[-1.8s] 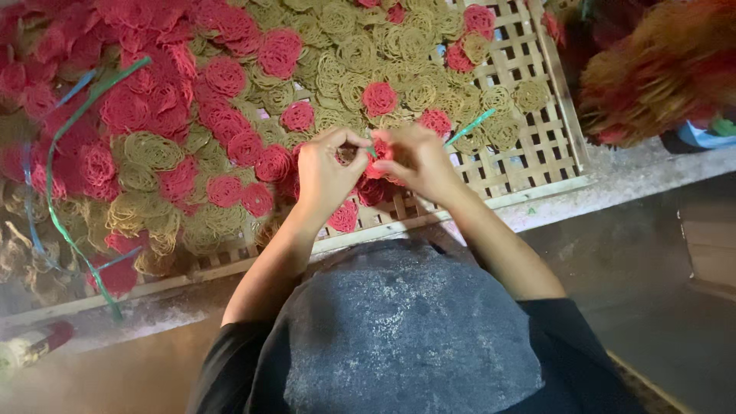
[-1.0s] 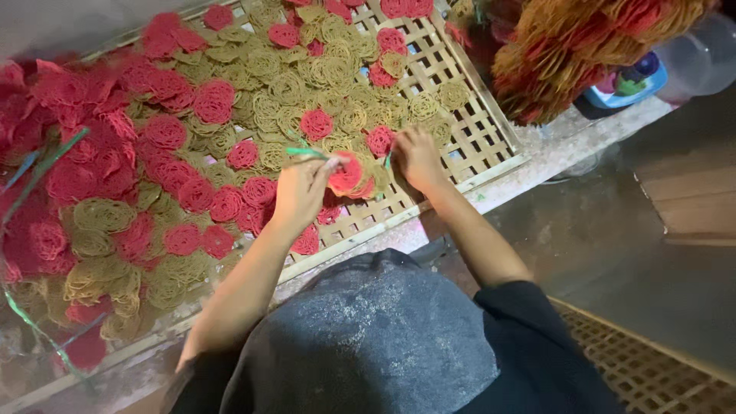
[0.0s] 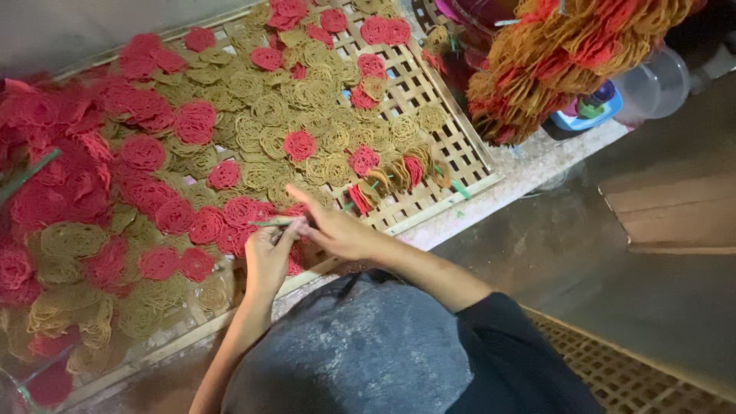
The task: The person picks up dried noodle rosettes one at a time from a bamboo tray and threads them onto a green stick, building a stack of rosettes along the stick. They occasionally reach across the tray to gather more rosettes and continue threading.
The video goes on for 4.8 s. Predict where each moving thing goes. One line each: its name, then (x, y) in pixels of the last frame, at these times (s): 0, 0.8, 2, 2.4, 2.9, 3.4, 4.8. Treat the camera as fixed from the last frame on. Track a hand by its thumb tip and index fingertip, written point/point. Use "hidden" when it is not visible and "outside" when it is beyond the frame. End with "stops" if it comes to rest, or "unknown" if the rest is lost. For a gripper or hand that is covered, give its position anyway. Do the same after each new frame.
green stick with threaded rosettes: (389, 182) (384, 182) (386, 177) (386, 177) (374, 185) (389, 175) (384, 176)
tan noodle rosette: hidden hidden (307, 196) (311, 203) (325, 201) hidden hidden
left hand: (295, 226)/(302, 219) (306, 225)/(316, 236) (291, 203)/(293, 186) (298, 215)/(306, 189) (316, 203)/(323, 194) (309, 186)/(307, 165) (284, 197)/(284, 186)
right hand: (301, 227)/(294, 190) (310, 234)/(305, 222) (321, 201)/(324, 198) (316, 205)/(320, 201) (361, 172)/(358, 165) (346, 189)/(342, 194) (315, 202)/(318, 203)

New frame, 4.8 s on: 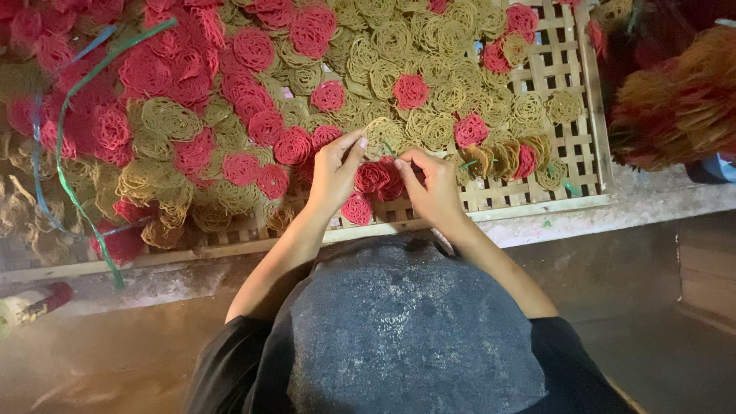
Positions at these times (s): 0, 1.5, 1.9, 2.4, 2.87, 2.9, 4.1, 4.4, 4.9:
tan noodle rosette: (383, 137) (383, 138) (383, 138) (386, 140) (395, 153) (394, 155) hidden hidden hidden
tan noodle rosette: hidden hidden hidden hidden hidden hidden (382, 114) (382, 125) (391, 136)
left hand: (366, 143)/(368, 131) (364, 142)/(366, 129) (366, 143)/(366, 130) (370, 147)/(371, 132) (374, 167)/(390, 147) (373, 169)/(390, 149) (369, 113)/(378, 106) (369, 130)/(373, 121) (377, 145)/(382, 126)

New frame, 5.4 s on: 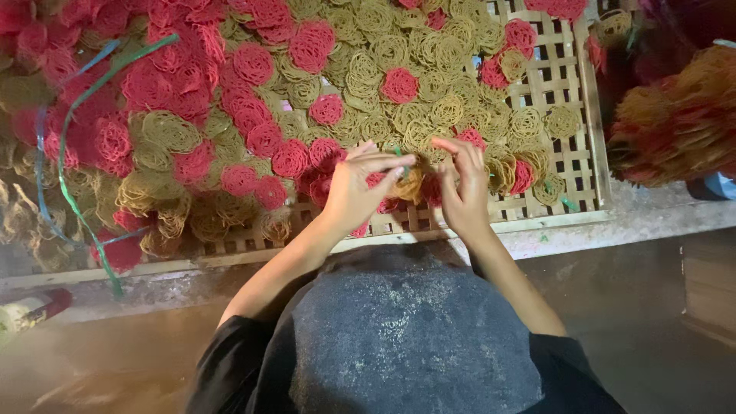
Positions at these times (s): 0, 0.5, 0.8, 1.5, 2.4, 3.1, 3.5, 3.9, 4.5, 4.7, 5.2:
tan noodle rosette: hidden hidden hidden hidden hidden hidden hidden hidden (388, 131) (395, 137) (401, 184)
left hand: (403, 172)/(414, 158) (377, 156)/(399, 145) (372, 141)/(380, 129) (377, 154)/(378, 135) (380, 155)/(385, 131) (381, 154)/(383, 130) (382, 157)/(387, 135) (399, 153)/(392, 134) (380, 144)/(389, 126) (380, 152)/(388, 136) (389, 174)/(398, 166)
right hand: (441, 165)/(435, 144) (428, 175)/(418, 168) (417, 173)/(410, 173) (406, 167)/(402, 172) (406, 167)/(400, 175) (408, 167)/(401, 176) (409, 165)/(403, 173) (448, 177)/(439, 181) (414, 170)/(407, 180) (408, 165)/(402, 174) (417, 188)/(421, 167)

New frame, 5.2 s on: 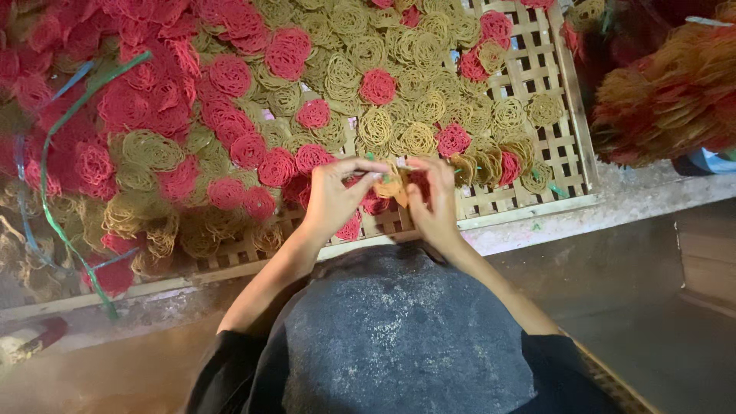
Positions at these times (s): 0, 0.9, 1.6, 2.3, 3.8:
tan noodle rosette: hidden (353, 141) (365, 149) (377, 175) hidden
left hand: (377, 175)/(385, 166) (336, 128)/(341, 127) (350, 145)/(353, 143) (369, 172)/(378, 166) (372, 143)/(386, 126)
right hand: (406, 186)/(409, 165) (394, 176)/(386, 188) (384, 179)/(378, 195) (384, 179)/(382, 178) (391, 173)/(383, 187)

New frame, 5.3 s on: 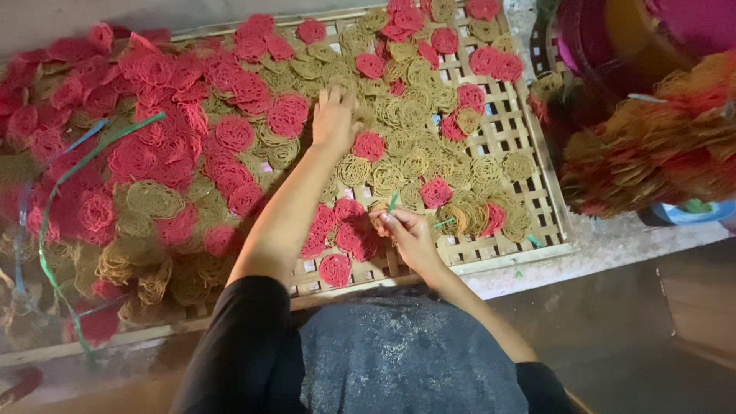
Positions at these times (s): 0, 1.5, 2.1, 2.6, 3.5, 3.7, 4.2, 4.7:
tan noodle rosette: (342, 89) (384, 216) hidden hidden hidden hidden hidden hidden
red noodle rosette: hidden hidden (349, 203) (349, 198) (358, 191) (362, 191) (370, 199) (377, 208)
left hand: (365, 117)/(356, 85) (371, 205)/(378, 185) (336, 204)/(339, 190) (333, 199)/(338, 183) (349, 203)/(349, 191) (354, 207)/(352, 193) (362, 214)/(362, 199) (360, 216)/(369, 205)

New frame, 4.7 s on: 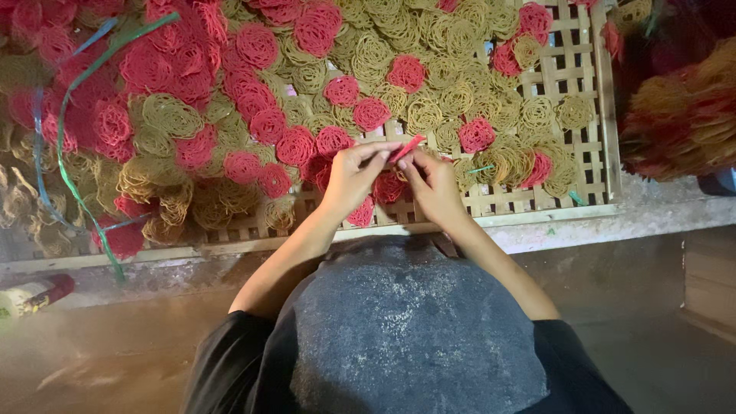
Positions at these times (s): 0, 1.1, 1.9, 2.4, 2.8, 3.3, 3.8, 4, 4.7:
red noodle rosette: (406, 149) (410, 167) hidden hidden hidden hidden hidden hidden hidden
red noodle rosette: (294, 146) (303, 143) (375, 146) (381, 150) (388, 154) (392, 161) (411, 166) (404, 160) (397, 157)
left hand: (387, 157)/(397, 146) (322, 150)/(308, 119) (356, 145)/(364, 133) (368, 154)/(374, 137) (369, 167)/(382, 144) (383, 160)/(389, 151) (407, 178)/(409, 152) (397, 174)/(398, 149) (382, 162)/(389, 143)
right hand: (403, 163)/(403, 165) (423, 159)/(416, 155) (394, 168)/(392, 173) (398, 162)/(399, 173) (393, 161)/(396, 168) (398, 167)/(402, 169) (415, 169)/(410, 176) (410, 170)/(409, 177) (407, 167)/(411, 169)

